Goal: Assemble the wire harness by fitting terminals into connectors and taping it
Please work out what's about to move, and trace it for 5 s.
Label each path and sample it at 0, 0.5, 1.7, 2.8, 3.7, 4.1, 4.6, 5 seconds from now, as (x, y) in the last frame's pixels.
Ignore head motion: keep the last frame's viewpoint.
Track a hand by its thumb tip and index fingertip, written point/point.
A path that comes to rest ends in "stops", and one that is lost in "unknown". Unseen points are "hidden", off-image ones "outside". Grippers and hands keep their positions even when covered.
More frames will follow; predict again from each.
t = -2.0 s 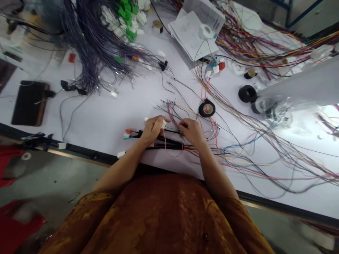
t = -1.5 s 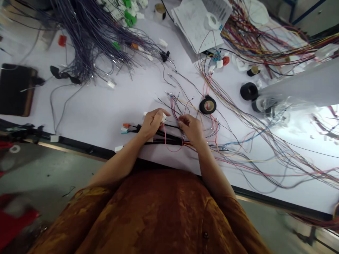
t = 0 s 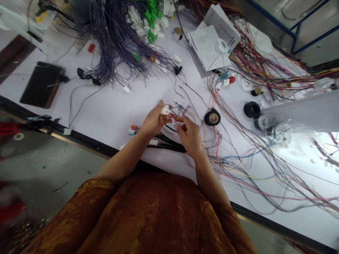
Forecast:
white round multi-pin connector: (166, 110) (165, 110) (170, 117) (174, 120) (170, 116) (166, 113) (162, 110) (163, 111)
left hand: (161, 97)/(170, 107) (159, 97)/(169, 107) (168, 108)/(173, 116) (177, 114)/(176, 119) (170, 106)/(173, 112) (169, 107)/(172, 111) (162, 103)/(167, 108) (163, 104)/(167, 109)
right hand: (176, 125)/(175, 123) (182, 124)/(181, 126) (181, 123)/(179, 128) (176, 121)/(175, 127) (188, 116)/(189, 106) (197, 139)/(196, 135) (203, 143)/(201, 144) (202, 142)/(204, 141)

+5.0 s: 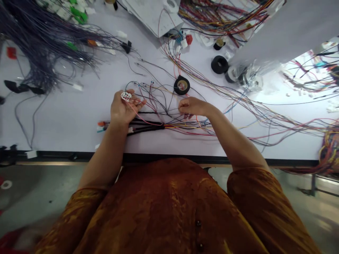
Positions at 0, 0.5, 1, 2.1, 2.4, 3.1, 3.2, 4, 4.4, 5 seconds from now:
white round multi-pin connector: (126, 96) (127, 97) (130, 97) (130, 97) (129, 96) (134, 98) (136, 98) (137, 99) (138, 99) (141, 101)
black-sleeved multicolored wire harness: (164, 126) (164, 126) (161, 125) (160, 123) (157, 123) (157, 123) (158, 123) (158, 125) (157, 126) (160, 125)
left hand: (123, 89)/(128, 92) (123, 87)/(131, 92) (123, 87)/(133, 91) (120, 86)/(134, 91) (116, 83)/(133, 92) (127, 87)/(138, 99) (128, 88)/(139, 100) (130, 90)/(141, 97) (132, 90)/(143, 98) (134, 92)/(146, 101)
right hand: (178, 114)/(180, 112) (174, 96)/(175, 99) (150, 83)/(152, 88) (138, 98)/(141, 103) (139, 99)/(142, 104) (139, 101)/(141, 107) (139, 102)/(141, 107) (145, 103)/(146, 108) (146, 105)/(147, 111) (148, 105)/(149, 109)

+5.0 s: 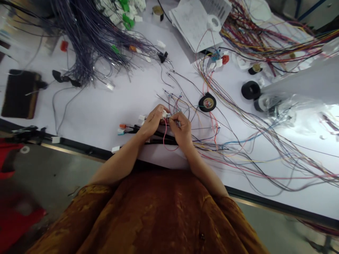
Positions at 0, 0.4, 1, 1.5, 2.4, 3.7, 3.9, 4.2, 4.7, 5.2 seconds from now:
white round multi-pin connector: (165, 114) (166, 116) (151, 107) (148, 105) (151, 107) stops
left hand: (162, 106)/(169, 114) (166, 109)/(170, 116) (146, 97)/(156, 104) (141, 95)/(153, 102) (146, 94)/(155, 103) stops
right hand: (171, 119)/(171, 124) (170, 120)/(170, 125) (170, 122)/(171, 127) (196, 128)/(192, 126) (197, 139)/(194, 129) (192, 140)/(189, 140) (202, 135)/(200, 135) (196, 140)/(196, 141) (197, 143)/(196, 144) (219, 137)/(216, 137)

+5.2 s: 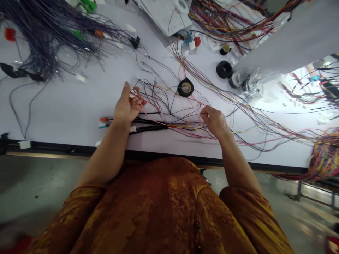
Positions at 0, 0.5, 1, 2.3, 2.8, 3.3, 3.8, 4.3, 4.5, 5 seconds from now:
white round multi-pin connector: (133, 93) (135, 93) (135, 92) (133, 91) (135, 91) (140, 94) stops
black-sleeved multicolored wire harness: (167, 126) (168, 127) (168, 126) (158, 123) (157, 123) (158, 123) (160, 123) stops
left hand: (124, 81)/(136, 89) (125, 81)/(137, 89) (126, 81)/(137, 89) (122, 77)/(138, 85) (127, 81)/(142, 89) (135, 85)/(146, 93) (136, 86)/(147, 95) (133, 84)/(145, 94) (131, 83)/(144, 94) (134, 86)/(145, 94)
right hand: (202, 114)/(200, 115) (200, 116)/(199, 118) (204, 117)/(191, 114) (140, 94)/(144, 100) (141, 94)/(147, 103) (145, 96)/(149, 103) (146, 95)/(149, 102) (148, 97)/(148, 103) (149, 99)/(149, 105) (149, 100)/(149, 105)

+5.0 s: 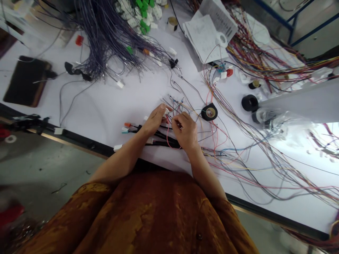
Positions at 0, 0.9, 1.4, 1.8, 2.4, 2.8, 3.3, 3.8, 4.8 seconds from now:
white round multi-pin connector: (166, 112) (168, 113) (169, 114) (169, 114) (172, 116) (172, 115) (173, 116) (161, 112) (150, 106)
left hand: (164, 104)/(170, 112) (166, 105)/(172, 112) (169, 106)/(173, 113) (167, 106)/(173, 114) (173, 111)/(174, 116) (171, 109)/(174, 115) (172, 110)/(174, 117) (161, 100)/(165, 114) (158, 104)/(152, 105)
right hand: (174, 120)/(173, 125) (173, 118)/(172, 125) (174, 118)/(173, 125) (174, 120)/(172, 126) (175, 120)/(173, 126) (175, 120)/(174, 125) (175, 119)/(175, 125) (173, 125)/(172, 129) (229, 152)/(226, 148)

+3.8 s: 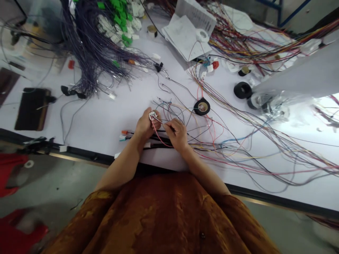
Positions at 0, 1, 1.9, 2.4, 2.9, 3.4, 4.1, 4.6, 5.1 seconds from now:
white round multi-pin connector: (153, 115) (140, 109) (147, 115) stops
black-sleeved multicolored wire harness: (173, 145) (180, 146) (178, 144) (178, 144) (178, 143) (177, 143) (179, 145) stops
small white connector with orange wire: hidden hidden hidden hidden (221, 128) (197, 152) (140, 177) (142, 174) (142, 174)
left hand: (152, 104)/(157, 116) (149, 108)/(144, 110) (212, 128)/(211, 131) (225, 153)/(228, 152) (211, 179)/(218, 178) (193, 190)/(203, 186) (134, 189)/(144, 184) (189, 129)/(187, 134) (190, 118)/(187, 118)
right hand: (166, 125)/(166, 129) (228, 143)/(225, 140) (213, 143)/(210, 142) (212, 142)/(209, 140) (215, 125)/(217, 120) (224, 126)/(218, 123) (213, 145)/(210, 140) stops

